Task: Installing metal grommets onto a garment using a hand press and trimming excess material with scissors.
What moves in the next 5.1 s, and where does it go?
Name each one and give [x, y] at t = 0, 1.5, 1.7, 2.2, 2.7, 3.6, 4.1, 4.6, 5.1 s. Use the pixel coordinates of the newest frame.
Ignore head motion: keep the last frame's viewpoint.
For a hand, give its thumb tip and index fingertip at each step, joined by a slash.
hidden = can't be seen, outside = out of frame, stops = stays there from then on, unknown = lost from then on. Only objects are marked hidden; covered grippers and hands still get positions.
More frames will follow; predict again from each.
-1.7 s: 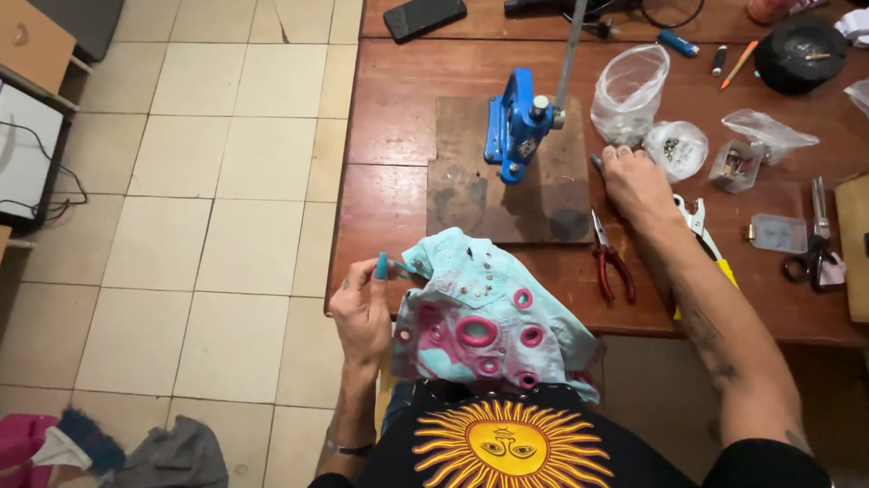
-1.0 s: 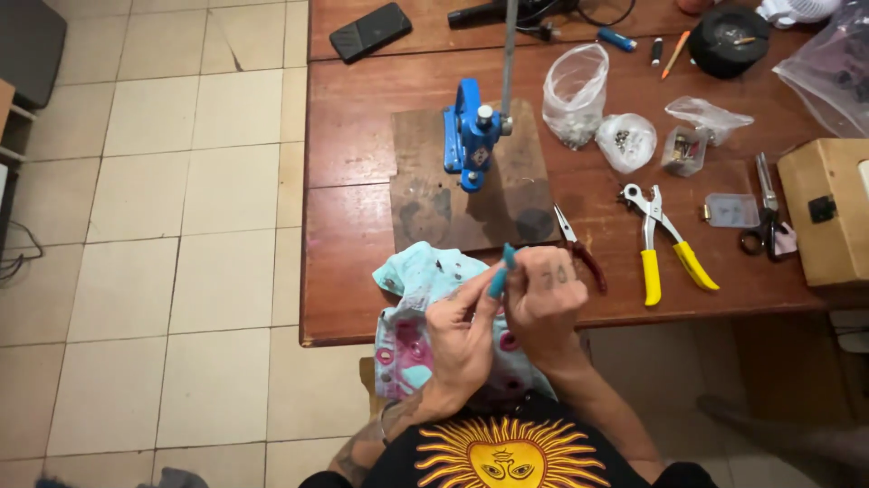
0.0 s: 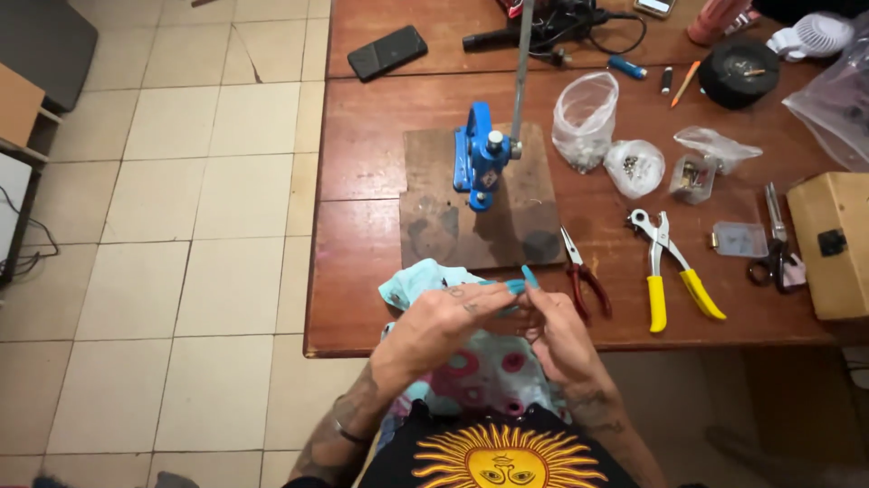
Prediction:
red-handled needle-nose pliers: [577, 267] [579, 274] [588, 277] [533, 299] [519, 304] [523, 314] [513, 323] [514, 321] [537, 283]
left hand: [492, 307]/[514, 294] [231, 109]/[249, 127] [255, 82]/[274, 86] [457, 255]/[458, 240] [464, 260]/[458, 245] [455, 257]/[438, 238] [468, 268]/[461, 237] [476, 266]/[476, 241] [410, 224]/[405, 209]
right hand: [523, 284]/[494, 302] [567, 288]/[598, 276] [574, 287]/[596, 295] [530, 309]/[539, 319] [517, 306]/[526, 321] [507, 336]/[517, 348] [502, 344]/[511, 353] [502, 339]/[520, 355] [526, 291]/[545, 310]

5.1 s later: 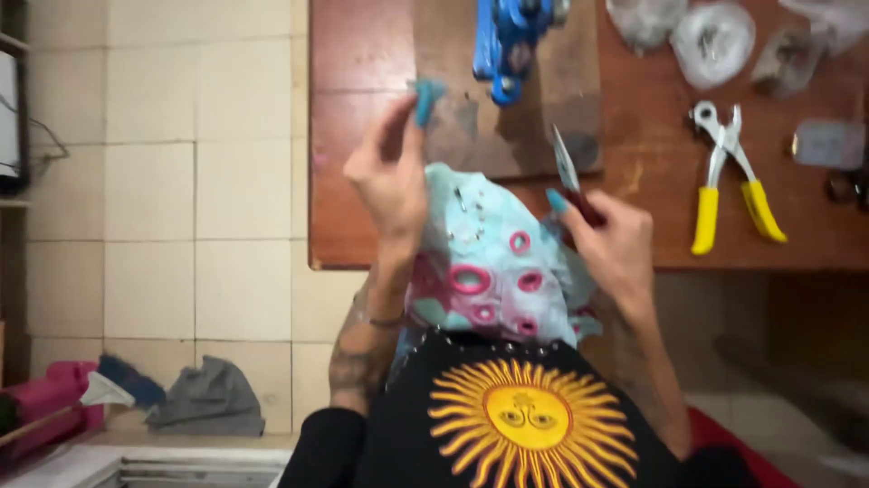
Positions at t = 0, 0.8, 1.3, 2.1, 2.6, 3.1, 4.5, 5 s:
red-handled needle-nose pliers: [574, 192] [525, 245] [519, 232] [519, 232] [559, 244] [565, 265] [586, 235] [533, 223]
light blue and pink garment with grommets: [489, 260] [476, 248] [475, 245] [474, 246] [482, 237] [485, 251] [491, 257] [491, 257]
small silver rivet: hidden [474, 209] hidden hidden hidden hidden hidden [460, 132]
left hand: [420, 113]/[413, 93] [452, 238]/[443, 155] [449, 225]/[457, 149] [448, 231]/[457, 144] [460, 212]/[455, 208] [457, 213]/[462, 207] [450, 103]/[454, 105] [452, 131]/[453, 108]
right hand: [558, 201]/[578, 224] [522, 254]/[534, 280] [525, 243]/[528, 273] [521, 238]/[555, 260] [562, 258]/[575, 287] [569, 282]/[567, 297] [581, 248]/[582, 269] [520, 242]/[533, 262]

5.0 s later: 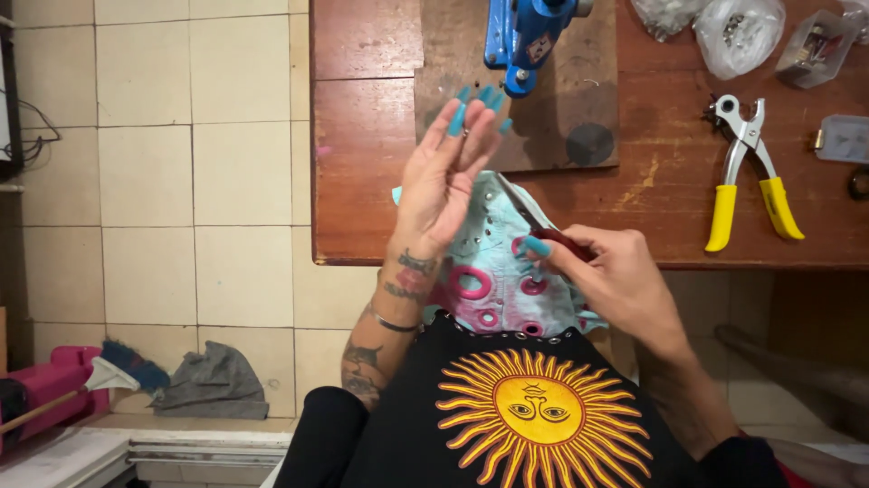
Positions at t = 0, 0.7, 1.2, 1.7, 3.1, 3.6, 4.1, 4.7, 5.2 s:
red-handled needle-nose pliers: [543, 230] [569, 209] [565, 222] [564, 227] [630, 266] [701, 330] [648, 151] [601, 156] [583, 173]
light blue and pink garment with grommets: [494, 264] [494, 264] [494, 264] [494, 264] [503, 323] [553, 352] [530, 280] [520, 253] [497, 268]
small silver rivet: [466, 131] [516, 155] [504, 178] hidden hidden hidden [674, 61] [536, 162] hidden
left hand: [458, 131]/[458, 106] [482, 151]/[482, 122] [498, 152]/[506, 119] [514, 175]/[534, 148] [516, 301]/[525, 275] [557, 349]/[563, 317] [520, 227]/[531, 214] [515, 182]/[532, 186] [518, 179]/[521, 193]
right hand: [529, 250]/[543, 271] [566, 236]/[579, 228] [571, 244]/[575, 245] [571, 237]/[567, 267] [667, 308]/[592, 271] [758, 377]/[628, 329] [676, 166]/[620, 183] [606, 131]/[632, 146] [579, 174]/[590, 171]

